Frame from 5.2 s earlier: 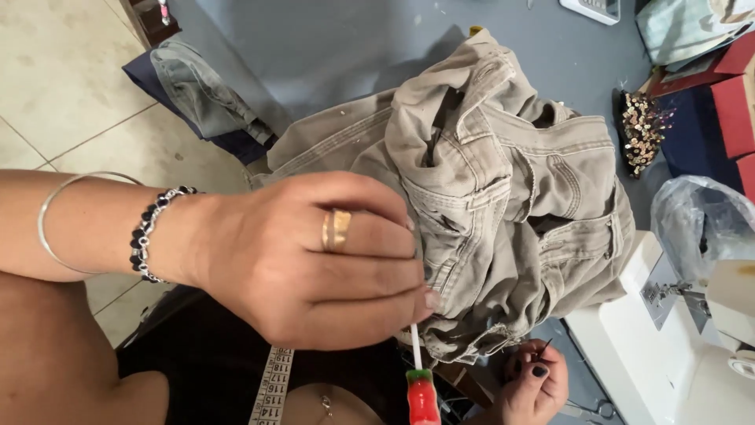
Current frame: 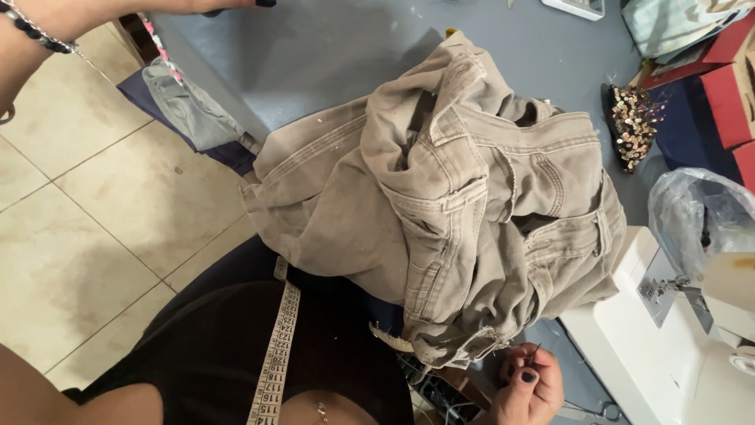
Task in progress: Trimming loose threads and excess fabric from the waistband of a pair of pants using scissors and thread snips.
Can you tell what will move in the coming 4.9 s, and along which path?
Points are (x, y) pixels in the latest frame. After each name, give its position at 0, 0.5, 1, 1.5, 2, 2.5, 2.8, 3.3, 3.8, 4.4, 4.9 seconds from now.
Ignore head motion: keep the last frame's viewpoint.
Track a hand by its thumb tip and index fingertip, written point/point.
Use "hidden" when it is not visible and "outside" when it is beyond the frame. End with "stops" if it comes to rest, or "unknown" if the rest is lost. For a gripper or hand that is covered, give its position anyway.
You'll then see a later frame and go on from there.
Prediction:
beige pants: (448, 201) (448, 201) (448, 201) (448, 201) (448, 201) (477, 287) (380, 249) (398, 258) (389, 263) (405, 261) (410, 261)
blue-handled thread snips: (530, 358) (532, 360) (536, 359) (537, 362) (528, 350) (513, 366) (519, 376) (529, 376) (468, 380) (514, 388) (489, 371)
right hand: (529, 371)/(534, 352) (532, 366)/(532, 351) (535, 366)/(529, 350) (538, 369)/(530, 353) (531, 363)/(525, 338) (498, 358)/(505, 342) (496, 361)/(512, 353) (511, 364)/(513, 362) (455, 355)/(469, 348) (497, 367)/(508, 354) (470, 355)/(480, 350)

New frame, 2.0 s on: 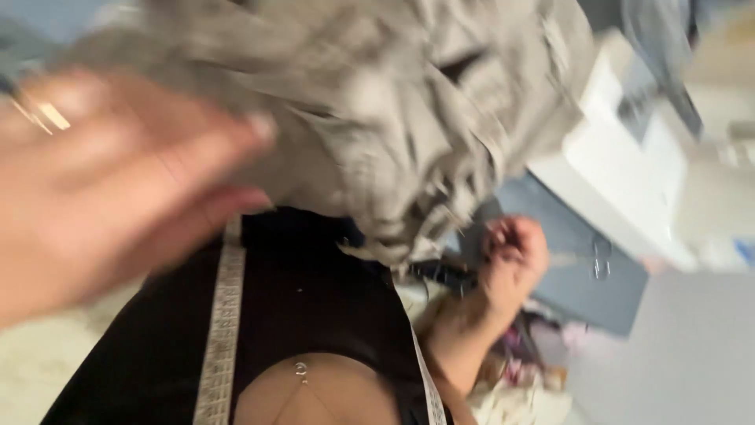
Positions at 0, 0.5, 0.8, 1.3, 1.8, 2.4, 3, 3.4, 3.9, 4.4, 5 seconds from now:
beige pants: (377, 100) (442, 184) (324, 163) (348, 168) (337, 175) (356, 171) (365, 171) (362, 180) (386, 187) (384, 191) (374, 190)
blue-handled thread snips: (510, 240) (491, 257) (496, 264) (508, 263) (447, 280) (493, 277) (468, 267) (466, 260) (490, 289) (462, 284) (457, 275)
left hand: (264, 194)/(252, 124) (451, 260)/(382, 218) (453, 241)/(409, 223) (449, 231)/(444, 233) (464, 238)/(425, 233) (444, 242)/(412, 234) (411, 244)/(404, 217) (432, 243)/(387, 242) (431, 256)/(424, 253) (437, 253)/(416, 250) (433, 245)/(413, 254)
right hand: (513, 252)/(506, 229) (474, 252)/(481, 235) (470, 255)/(488, 244) (487, 255)/(492, 253) (431, 259)/(443, 249) (473, 261)/(484, 246) (445, 255)/(457, 248) (447, 248)/(456, 241) (485, 280)/(487, 261) (471, 288)/(437, 293) (463, 278)/(439, 295)

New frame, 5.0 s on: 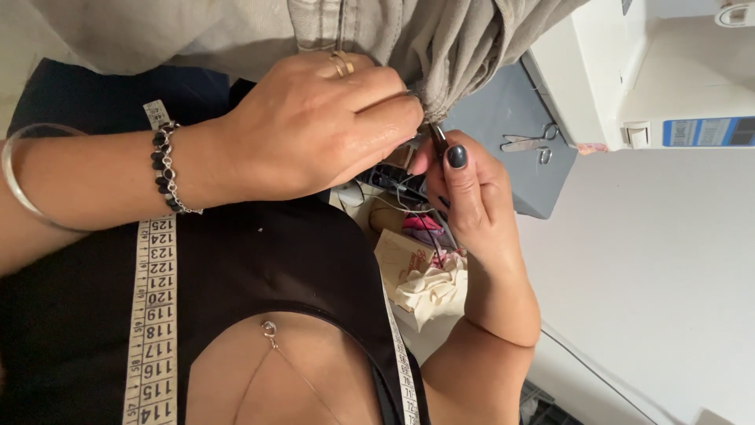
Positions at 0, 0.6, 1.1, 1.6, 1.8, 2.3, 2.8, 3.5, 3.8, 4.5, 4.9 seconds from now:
beige pants: (313, 26) outside outside outside outside outside outside outside (310, 2) (307, 23) (298, 23)
blue-handled thread snips: (440, 146) (430, 164) (421, 134) (415, 143) (418, 147) (435, 157) (438, 148) (459, 130) (462, 137) (460, 135) (449, 137)
left hand: (409, 108)/(381, 125) (410, 156)/(373, 145) (381, 123)/(360, 120) (379, 131)/(359, 129) (378, 129)/(357, 131) (383, 129)/(359, 128) (390, 112)/(377, 116) (409, 104)/(403, 105) (423, 123)/(369, 122) (400, 123)/(357, 122) (378, 121)/(360, 121)
right hand: (452, 148)/(415, 175) (441, 159)/(424, 191) (428, 132)/(395, 150) (420, 148)/(393, 157) (424, 155)/(396, 157) (438, 170)/(411, 148) (430, 171)/(437, 132) (431, 116)/(441, 101) (440, 124)/(445, 110) (434, 118)/(443, 116) (422, 124)/(426, 119)

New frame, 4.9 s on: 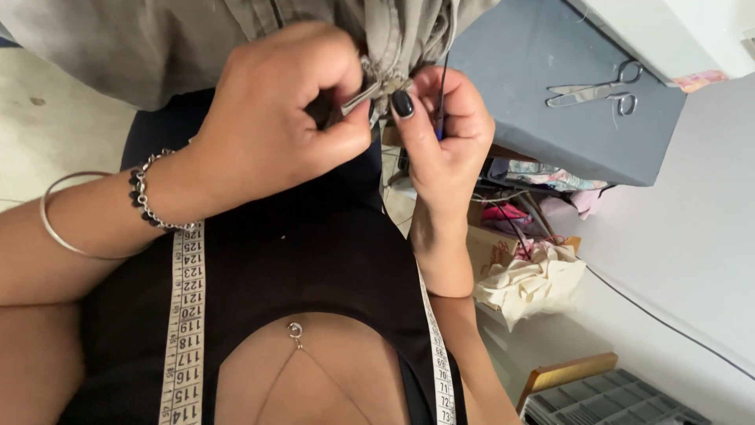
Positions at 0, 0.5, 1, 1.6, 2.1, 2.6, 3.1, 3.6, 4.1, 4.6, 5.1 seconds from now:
beige pants: (242, 26) (220, 35) (214, 39) (210, 37) (213, 26) (214, 25) (216, 31) (220, 27) (220, 26) stops
blue-handled thread snips: (440, 106) (444, 105) (456, 124) (419, 124) (405, 118) (404, 114) (409, 117) (411, 112) (411, 107) (406, 116) (413, 111)
left hand: (353, 104)/(324, 107) (375, 99)/(337, 41) (387, 96)/(341, 54) (382, 105)/(353, 24) (378, 110)/outside (375, 110)/outside (378, 106)/outside (379, 103)/(362, 14) (378, 104)/outside (377, 103)/outside (367, 105)/outside
right hand: (403, 98)/(413, 92) (407, 95)/(419, 84) (466, 144)/(440, 111) (426, 139)/(409, 129) (413, 132)/(403, 129) (411, 131)/(407, 126) (414, 133)/(407, 126) (419, 125)/(416, 119) (418, 120)/(414, 115) (413, 131)/(410, 123) (397, 117)/(408, 113)

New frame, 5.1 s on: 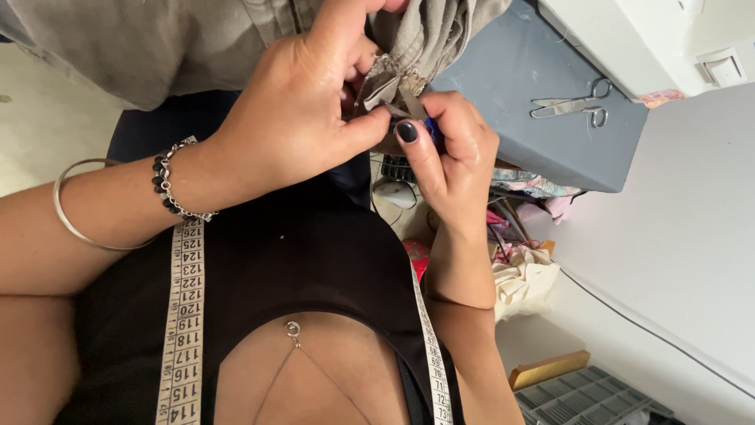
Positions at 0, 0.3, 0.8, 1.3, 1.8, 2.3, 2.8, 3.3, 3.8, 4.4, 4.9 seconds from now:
beige pants: (248, 29) (250, 30) (256, 28) (249, 25) (248, 23) (250, 14) (253, 11) (258, 7) (259, 2) (246, 9) (227, 15)
blue-handled thread snips: (421, 119) (408, 124) (430, 113) (424, 111) (427, 112) (427, 109) (436, 107) (436, 105) (465, 101) (445, 110) (434, 105)
left hand: (380, 113)/(398, 9) (384, 109)/(396, 10) (389, 98)/(399, 10) (388, 97)/(400, 10) (388, 97)/(403, 8) (379, 94)/(400, 8) (377, 92)/(400, 4) (379, 92)/(402, 4) (383, 100)/(401, 13) (366, 94)/(362, 50) (377, 59)/(373, 78)
right hand: (407, 124)/(415, 120) (415, 131)/(410, 136) (438, 126)/(425, 125) (429, 123)/(425, 120) (426, 125)/(425, 120) (427, 119)/(426, 115) (431, 118)/(425, 103) (412, 101)/(430, 107) (422, 100)/(444, 66) (406, 99)/(416, 81) (402, 96)/(407, 87)

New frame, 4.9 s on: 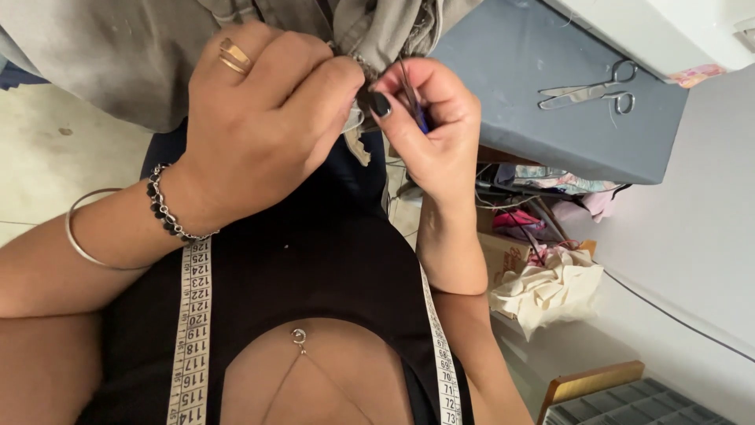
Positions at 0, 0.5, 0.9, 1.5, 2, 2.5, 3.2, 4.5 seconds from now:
beige pants: (195, 35) (168, 56) (171, 58) (170, 54) (180, 48) (203, 37) (221, 39) (226, 37)
blue-handled thread snips: (414, 104) (407, 88) (418, 83) (411, 90) (418, 94) (458, 84) (455, 131) (422, 130)
left hand: (340, 62)/(340, 82) (337, 69)/(325, 87) (357, 83)/(343, 88) (341, 72)/(337, 86) (346, 70)/(343, 84) (375, 93)/(347, 80) (387, 101)/(363, 67) (380, 87)/(364, 71)
right hand: (380, 97)/(385, 88) (378, 87)/(380, 77) (382, 85)/(386, 88) (388, 85)/(390, 72) (390, 83)/(392, 72) (421, 84)/(426, 87) (466, 136)/(439, 123) (449, 111)/(394, 144)

